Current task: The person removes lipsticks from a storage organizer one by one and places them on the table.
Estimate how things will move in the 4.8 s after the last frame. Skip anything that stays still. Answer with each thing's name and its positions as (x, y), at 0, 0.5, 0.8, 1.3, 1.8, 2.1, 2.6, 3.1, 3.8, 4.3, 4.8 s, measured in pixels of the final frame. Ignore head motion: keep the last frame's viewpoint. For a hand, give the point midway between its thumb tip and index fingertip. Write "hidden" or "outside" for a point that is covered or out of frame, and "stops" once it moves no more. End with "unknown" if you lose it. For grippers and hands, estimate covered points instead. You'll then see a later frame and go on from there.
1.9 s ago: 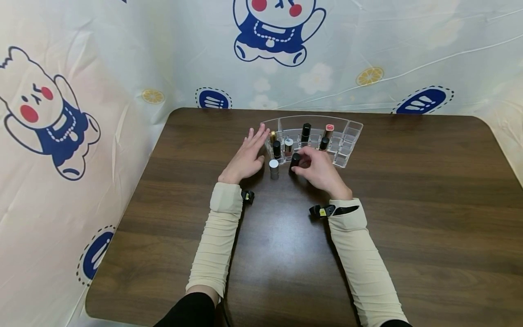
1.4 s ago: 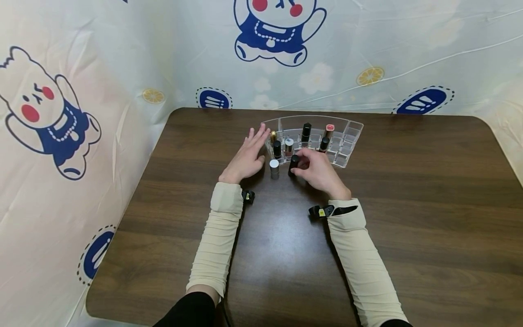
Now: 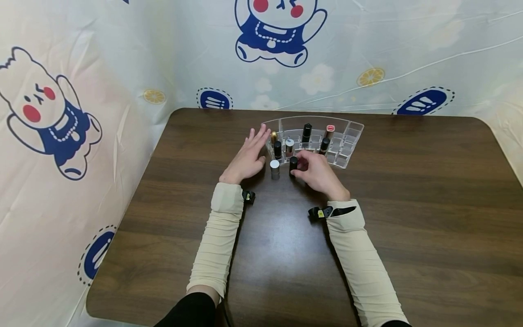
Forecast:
right hand: (285, 167) (285, 167) (286, 165) (297, 156) (323, 139) (326, 138) (322, 142) (319, 146) stops

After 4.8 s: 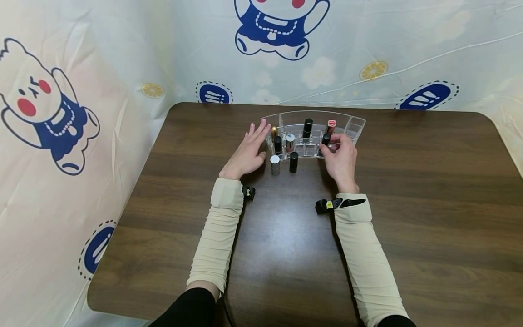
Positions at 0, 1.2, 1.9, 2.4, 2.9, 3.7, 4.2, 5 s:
black lipstick with metallic band: (324, 143) (328, 138) (329, 138) (327, 139) (324, 142) (326, 144) (319, 147) (310, 155)
right hand: (319, 142) (322, 136) (324, 137) (323, 138) (320, 140) (321, 142) (314, 145) (304, 153)

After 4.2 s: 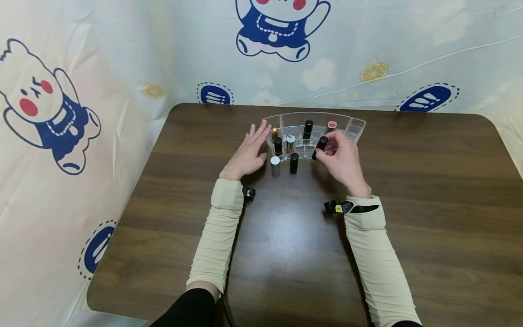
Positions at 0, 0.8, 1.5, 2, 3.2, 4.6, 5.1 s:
black lipstick with metallic band: (320, 148) (311, 156) (310, 159) stops
right hand: (314, 146) (305, 154) (304, 156) (305, 157) (304, 160) (335, 127) (336, 123)

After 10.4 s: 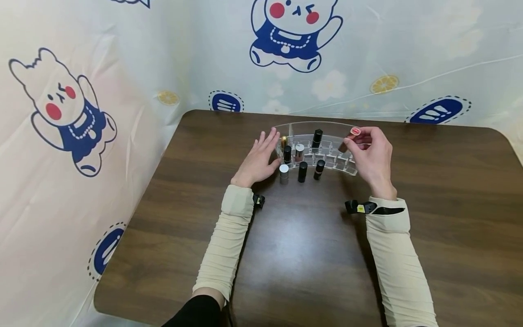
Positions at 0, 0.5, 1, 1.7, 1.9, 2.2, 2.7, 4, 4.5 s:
red lipstick: (350, 139) (351, 143) (351, 145) (348, 152) (345, 154) (344, 158) (340, 163) (338, 169) (338, 169)
right hand: (344, 136) (346, 140) (347, 140) (342, 149) (340, 152) (338, 156) (335, 160) (333, 166) unknown

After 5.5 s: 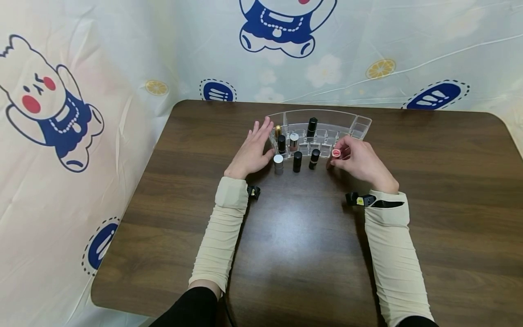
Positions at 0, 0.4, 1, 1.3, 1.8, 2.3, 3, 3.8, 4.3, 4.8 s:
right hand: (328, 158) (328, 157) (331, 148) (325, 142) (317, 127) (310, 128) (306, 129) (305, 129) (306, 127) (307, 125)

